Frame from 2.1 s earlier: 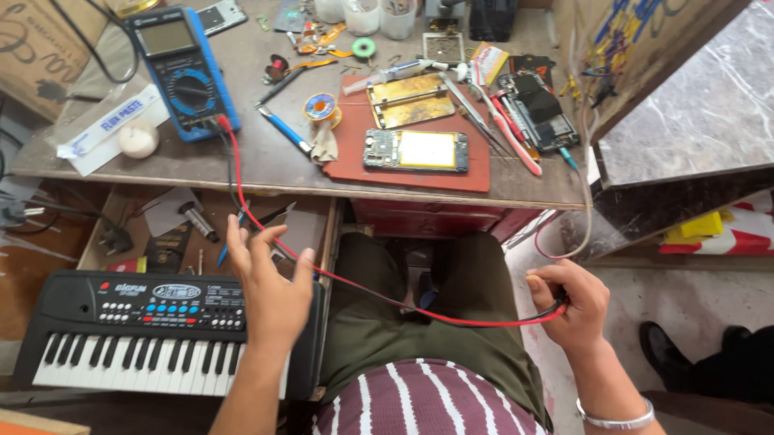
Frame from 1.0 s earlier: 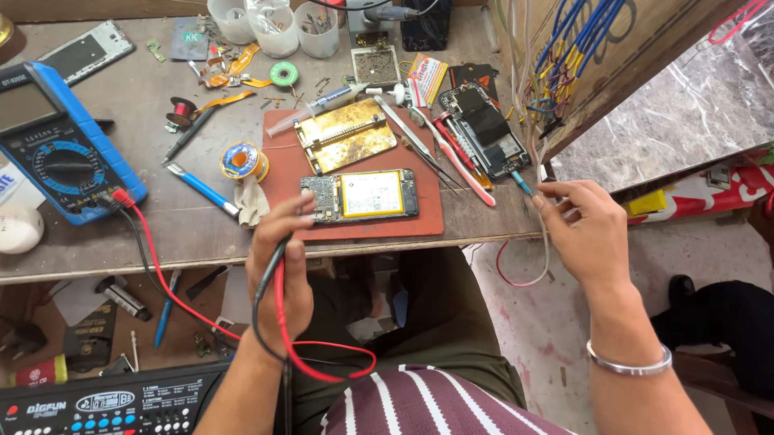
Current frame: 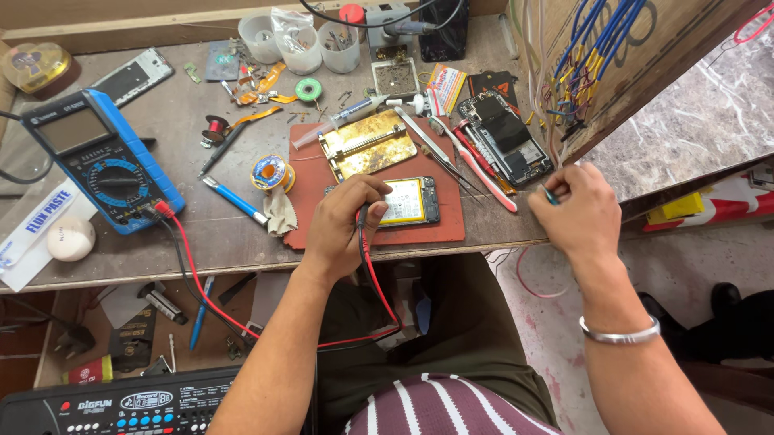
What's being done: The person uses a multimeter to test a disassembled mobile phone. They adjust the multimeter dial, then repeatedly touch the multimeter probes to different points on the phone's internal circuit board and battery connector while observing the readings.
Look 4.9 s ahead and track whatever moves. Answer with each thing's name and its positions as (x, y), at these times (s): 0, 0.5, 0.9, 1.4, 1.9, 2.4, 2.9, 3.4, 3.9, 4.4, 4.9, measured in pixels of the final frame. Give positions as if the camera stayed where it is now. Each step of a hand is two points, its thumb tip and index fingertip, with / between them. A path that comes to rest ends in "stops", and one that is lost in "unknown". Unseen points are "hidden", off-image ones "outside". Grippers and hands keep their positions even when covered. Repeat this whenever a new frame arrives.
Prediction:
charging cable with teal plug: (551, 196) (460, 183) (460, 182) (466, 197) (440, 206) (432, 208) (504, 180) (454, 200) (447, 196) stops
right hand: (537, 190)/(551, 188) (449, 188)/(426, 184) (451, 183)/(424, 180) (449, 182)/(423, 180) (419, 221)/(416, 179) (405, 225)/(411, 182) (496, 185)/(488, 175) (467, 204)/(457, 192) (459, 199)/(455, 188) (459, 199)/(454, 188) (455, 201)/(450, 191)

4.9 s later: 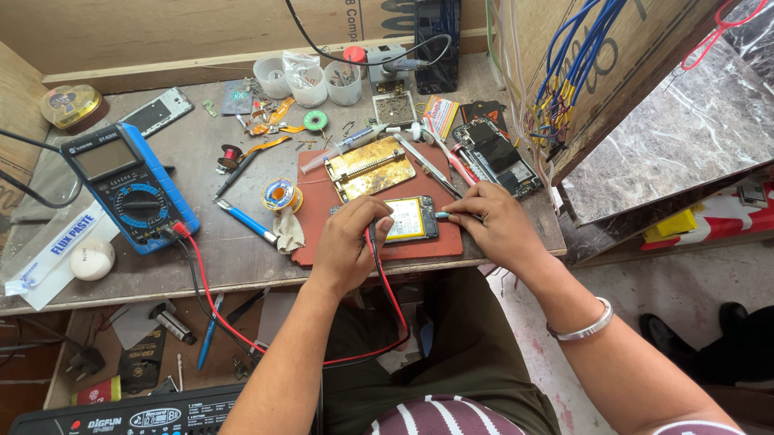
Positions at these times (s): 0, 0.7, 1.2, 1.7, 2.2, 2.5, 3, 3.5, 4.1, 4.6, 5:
red multimeter probe with lead: (368, 238) (368, 241) (383, 255) (409, 220) (407, 216) (405, 218) stops
black multimeter probe with lead: (373, 232) (366, 230) (387, 249) (406, 208) (408, 207) (406, 210) stops
left hand: (392, 218)/(385, 216) (388, 212)/(384, 213) (395, 230)/(389, 219) (331, 258)/(315, 222) (144, 186)/(134, 207) (150, 187)/(124, 209) (156, 189)/(131, 195) (159, 193)/(134, 196) (149, 179)/(135, 193) (146, 183)/(139, 199) (144, 182)/(141, 200)
right hand: (452, 219)/(447, 210) (450, 219)/(443, 209) (446, 258)/(433, 226) (433, 235)/(425, 226) (422, 230)/(417, 226) (418, 232)/(415, 229) stops

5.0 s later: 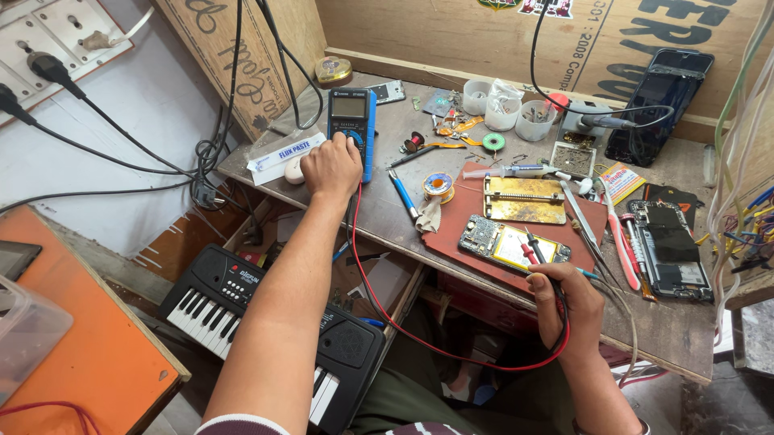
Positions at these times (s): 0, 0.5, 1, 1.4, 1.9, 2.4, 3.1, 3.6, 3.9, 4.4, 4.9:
left hand: (353, 135)/(343, 146) (352, 136)/(344, 147) (352, 137)/(344, 148) (347, 134)/(343, 150) (337, 126)/(333, 131) (351, 156)/(364, 143) (358, 150)/(361, 149) (349, 137)/(338, 137) (357, 144)/(339, 144) (359, 150)/(360, 142) (360, 151)/(358, 144)

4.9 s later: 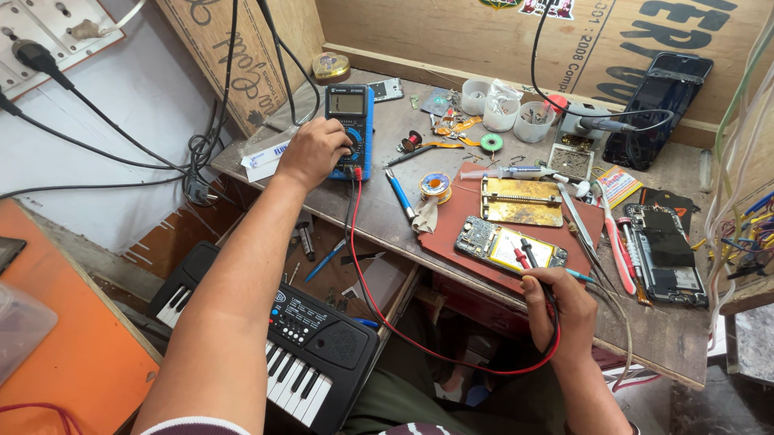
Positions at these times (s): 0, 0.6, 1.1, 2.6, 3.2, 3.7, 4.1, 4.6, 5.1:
blue digital multimeter: (350, 132) (348, 131) (351, 130) (367, 130) (368, 131) (364, 149) stops
red multimeter probe with lead: (523, 258) (522, 258) (522, 258) (524, 259) (521, 259) (524, 258) (530, 256) (533, 281) (452, 191)
black multimeter probe with lead: (530, 253) (529, 253) (530, 253) (530, 252) (529, 253) (530, 252) (536, 247) (544, 277) (611, 278)
left hand: (357, 149)/(355, 142) (353, 135)/(334, 152) (358, 138)/(342, 145) (361, 148)/(364, 134) (375, 137)/(353, 105) (397, 148)/(326, 118) (389, 172)/(365, 149) (517, 272)/(522, 257) (470, 191)/(462, 177)

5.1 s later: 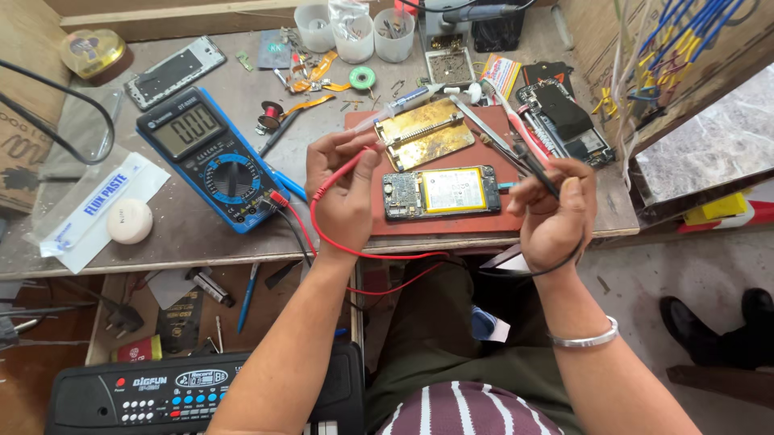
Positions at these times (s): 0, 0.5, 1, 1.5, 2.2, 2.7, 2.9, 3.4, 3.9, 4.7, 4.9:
red multimeter probe with lead: (354, 161) (374, 173) (386, 177) (390, 177) (449, 172) (463, 166) stops
black multimeter probe with lead: (539, 173) (534, 179) (526, 183) (543, 178) (531, 182) stops
left hand: (374, 151)/(358, 139) (401, 173)/(396, 159) (409, 177)/(404, 161) (410, 177)/(405, 164) (469, 180)/(468, 169) (477, 173)/(472, 160) stops
right hand: (578, 181)/(549, 170) (536, 179)/(533, 173) (525, 180)/(523, 169) (530, 177)/(530, 167) (514, 175)/(522, 167) (516, 177)/(521, 168) (515, 176)/(518, 168) (513, 177)/(514, 171) stops

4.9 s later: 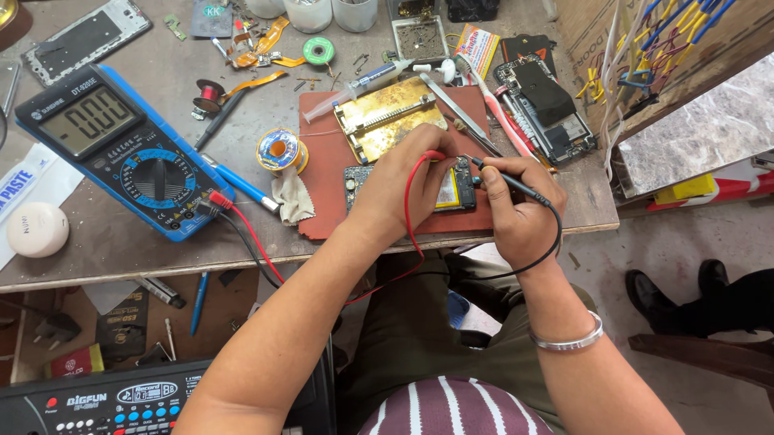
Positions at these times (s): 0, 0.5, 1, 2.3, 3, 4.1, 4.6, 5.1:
red multimeter probe with lead: (438, 156) (440, 154) (441, 153) (439, 152) (440, 151) (442, 148) (441, 143) (443, 139)

